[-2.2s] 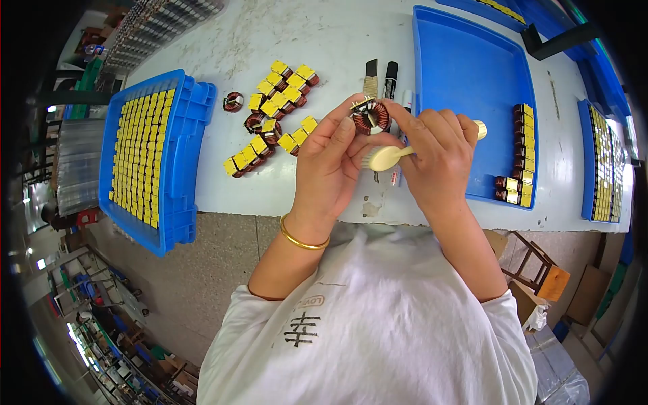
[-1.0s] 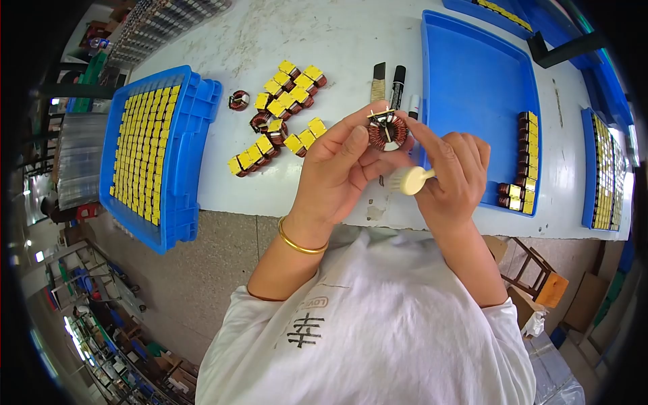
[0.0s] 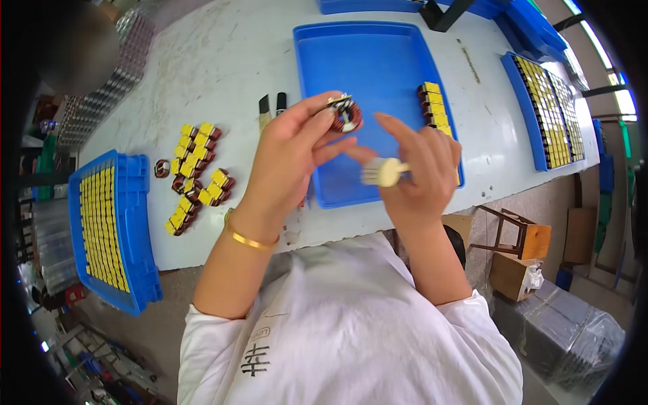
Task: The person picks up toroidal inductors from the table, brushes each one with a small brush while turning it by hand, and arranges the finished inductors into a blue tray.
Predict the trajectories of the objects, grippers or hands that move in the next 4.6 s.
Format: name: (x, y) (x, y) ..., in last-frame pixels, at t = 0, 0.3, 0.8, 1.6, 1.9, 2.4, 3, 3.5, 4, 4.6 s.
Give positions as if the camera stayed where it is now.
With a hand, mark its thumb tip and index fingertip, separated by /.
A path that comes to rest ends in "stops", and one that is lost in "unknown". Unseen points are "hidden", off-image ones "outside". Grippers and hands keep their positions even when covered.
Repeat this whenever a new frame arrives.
small cream-colored brush: (401, 168) (459, 177) (471, 176) (308, 119) (264, 154) (321, 123) (272, 147) (278, 177) (275, 152) (262, 186)
copper toroidal inductor with yellow base: (345, 114) (405, 74) (421, 79) stops
copper toroidal inductor with yellow base: (210, 132) (210, 132) (210, 132) (203, 149) (230, 160) (222, 165) (220, 165) (218, 162) (218, 167) (197, 169)
left hand: (325, 109)/(339, 98) (397, 69)/(403, 64) (408, 78)/(405, 61) (185, 160)/(198, 114) (206, 178)/(227, 132) (196, 180)/(209, 136) (201, 181)/(208, 137) (197, 179)/(205, 138) (204, 188)/(206, 149) (183, 188)/(180, 151)
right hand: (386, 159)/(383, 120) (419, 158)/(452, 139) (427, 147)/(451, 130) (293, 101)/(306, 121) (238, 129)/(258, 147) (300, 101)/(311, 126) (245, 125)/(262, 149) (254, 162)/(273, 181) (249, 130)/(265, 149) (237, 177)/(255, 190)

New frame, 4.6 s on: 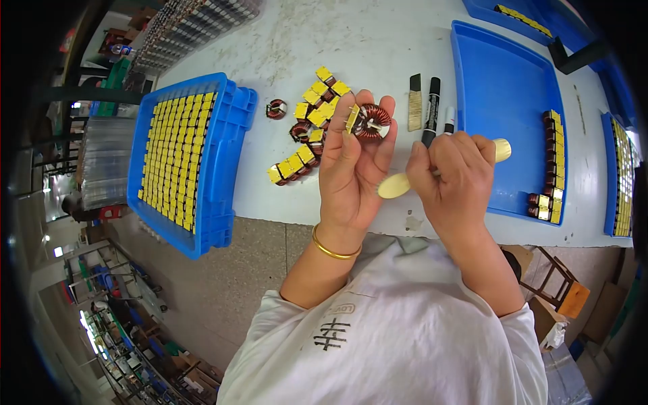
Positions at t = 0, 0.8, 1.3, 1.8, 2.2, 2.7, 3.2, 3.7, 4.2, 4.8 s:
small cream-colored brush: (443, 168) (441, 162) (443, 162) (446, 163) (474, 129) (493, 150) (474, 153) (476, 150) (479, 138) (451, 163)
copper toroidal inductor with yellow base: (370, 122) (374, 128) (377, 131) (378, 132) (397, 143) (398, 136) (385, 134) (388, 134) (404, 141) (403, 130)
left hand: (348, 136)/(349, 94) (349, 137)/(359, 98) (352, 137)/(365, 100) (357, 139)/(368, 104) (372, 143)/(388, 113) (372, 132)/(394, 109) (362, 138)/(372, 106) (365, 133)/(381, 109) (396, 145)/(403, 116) (378, 131)/(400, 106)
right hand: (414, 148)/(436, 170) (413, 144)/(431, 163) (416, 144)/(433, 163) (419, 143)/(437, 164) (447, 99)/(463, 126) (477, 120)/(488, 150) (453, 124)/(467, 154) (453, 121)/(468, 149) (452, 108)/(469, 136) (411, 167)/(426, 139)

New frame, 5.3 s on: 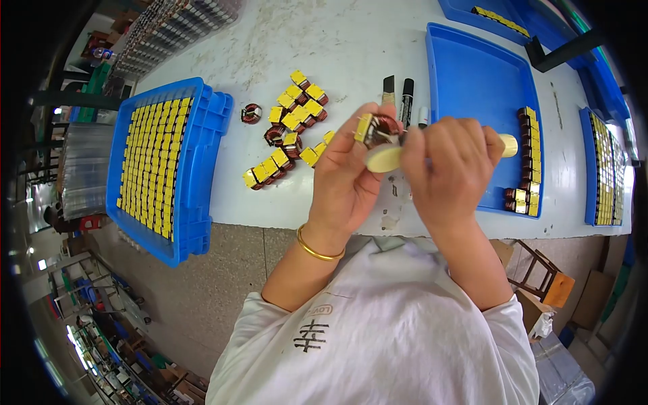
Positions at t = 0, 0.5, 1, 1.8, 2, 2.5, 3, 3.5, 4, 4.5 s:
small cream-colored brush: (440, 153) (445, 147) (480, 118) (489, 134) (475, 136) (454, 145) (425, 168) (430, 171) stops
copper toroidal inductor with yellow base: (377, 131) (377, 136) (385, 143) (383, 143) (382, 143) (376, 141) (379, 137) (385, 136) stops
left hand: (356, 143)/(372, 104) (351, 146)/(373, 111) (358, 146)/(384, 113) (368, 146)/(381, 117) (372, 147)/(379, 115) (363, 146)/(372, 116) (363, 139)/(382, 108) (361, 143)/(383, 107) (367, 141)/(387, 106) (367, 139)/(387, 105)
right hand: (406, 127)/(426, 152) (416, 113)/(432, 139) (450, 96)/(460, 115) (467, 108)/(476, 135) (452, 110)/(462, 137) (424, 123)/(443, 143) (393, 164)/(397, 138) (407, 153)/(408, 125) (399, 150)/(410, 126) (399, 149)/(411, 123)

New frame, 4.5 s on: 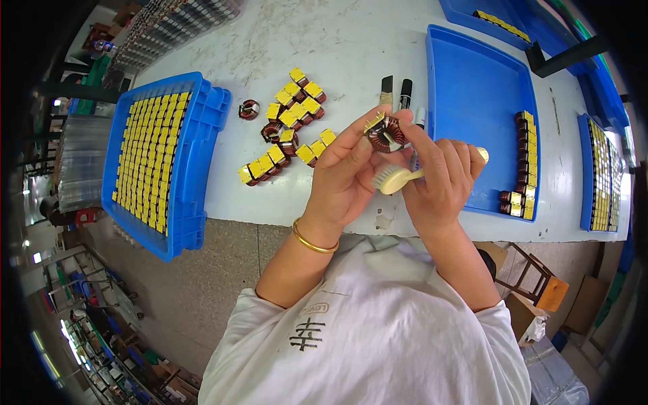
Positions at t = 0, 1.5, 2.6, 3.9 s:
small cream-colored brush: (427, 171) (435, 180) (443, 174) (453, 170)
copper toroidal inductor with yellow base: (385, 133) (394, 144) (399, 142) (407, 142)
left hand: (364, 137)/(384, 105) (365, 134)/(395, 120) (376, 141)/(397, 120) (392, 141)/(400, 125)
right hand: (396, 149)/(407, 123) (422, 176)/(417, 128) (417, 163)/(417, 125) (427, 167)/(431, 126)

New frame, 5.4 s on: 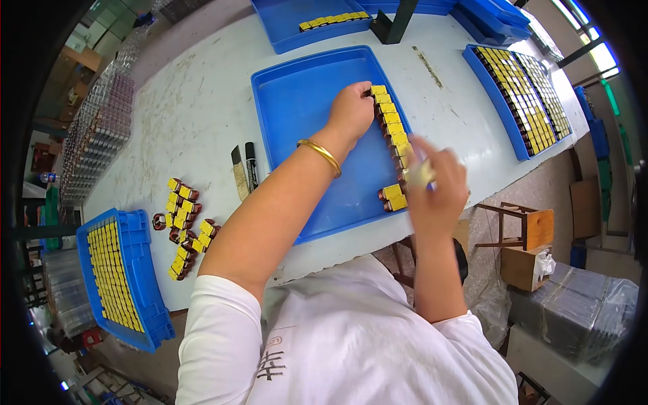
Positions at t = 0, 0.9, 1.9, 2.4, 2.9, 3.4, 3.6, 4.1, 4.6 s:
small cream-colored brush: (427, 176) (415, 106) (411, 101) (416, 97) (327, 111) (240, 145) (220, 170) (204, 189) (261, 172)
copper toroidal inductor with yellow base: (174, 198) (174, 198) (174, 198) (174, 198) (162, 194) (147, 189) (147, 211) (174, 215) (183, 211)
left hand: (368, 97)/(373, 85) (377, 89)/(372, 81) (371, 78)/(386, 83) (377, 80)/(395, 85) (173, 179)/(163, 169) (140, 184)/(148, 168) (136, 215)/(146, 187) (163, 228)/(175, 191) (171, 219)/(183, 182)
right hand: (412, 166)/(413, 142) (398, 108)/(403, 120) (397, 105)/(396, 103) (403, 100)/(411, 102) (286, 134)/(308, 89) (223, 136)/(249, 149) (198, 162)/(217, 173) (183, 186)/(193, 196) (243, 158)/(255, 179)

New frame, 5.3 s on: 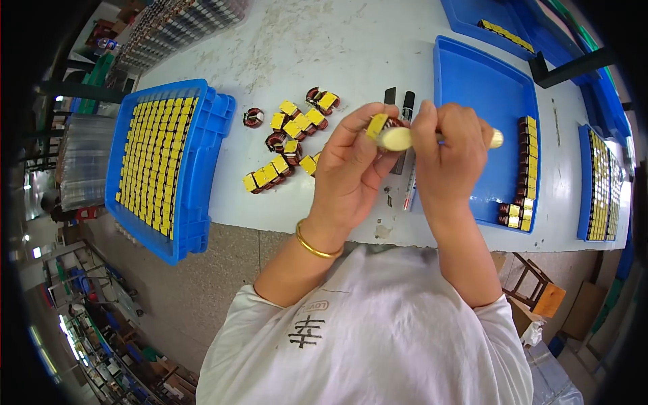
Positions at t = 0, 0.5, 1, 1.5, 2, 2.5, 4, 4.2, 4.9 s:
small cream-colored brush: (438, 139) (448, 159) (489, 123) (442, 147) (431, 154) (441, 163) (444, 154) (486, 134) (475, 133)
copper toroidal inductor with yellow base: (385, 130) (383, 132) (384, 145) (381, 137) (369, 128) (371, 123) (383, 137) (385, 137) (387, 145)
left hand: (364, 134)/(376, 100) (357, 129)/(378, 103) (363, 136)/(385, 114) (372, 146)/(382, 118) (353, 132)/(365, 107) (348, 127)/(370, 101) (364, 146)/(385, 115) (368, 147)/(383, 114) (382, 153)/(388, 121)
right hand: (415, 109)/(432, 134) (423, 131)/(439, 159) (469, 94)/(478, 121) (414, 118)/(430, 144) (394, 146)/(421, 142) (421, 143)/(437, 151) (414, 126)/(428, 154) (463, 108)/(470, 133) (450, 107)/(461, 131)

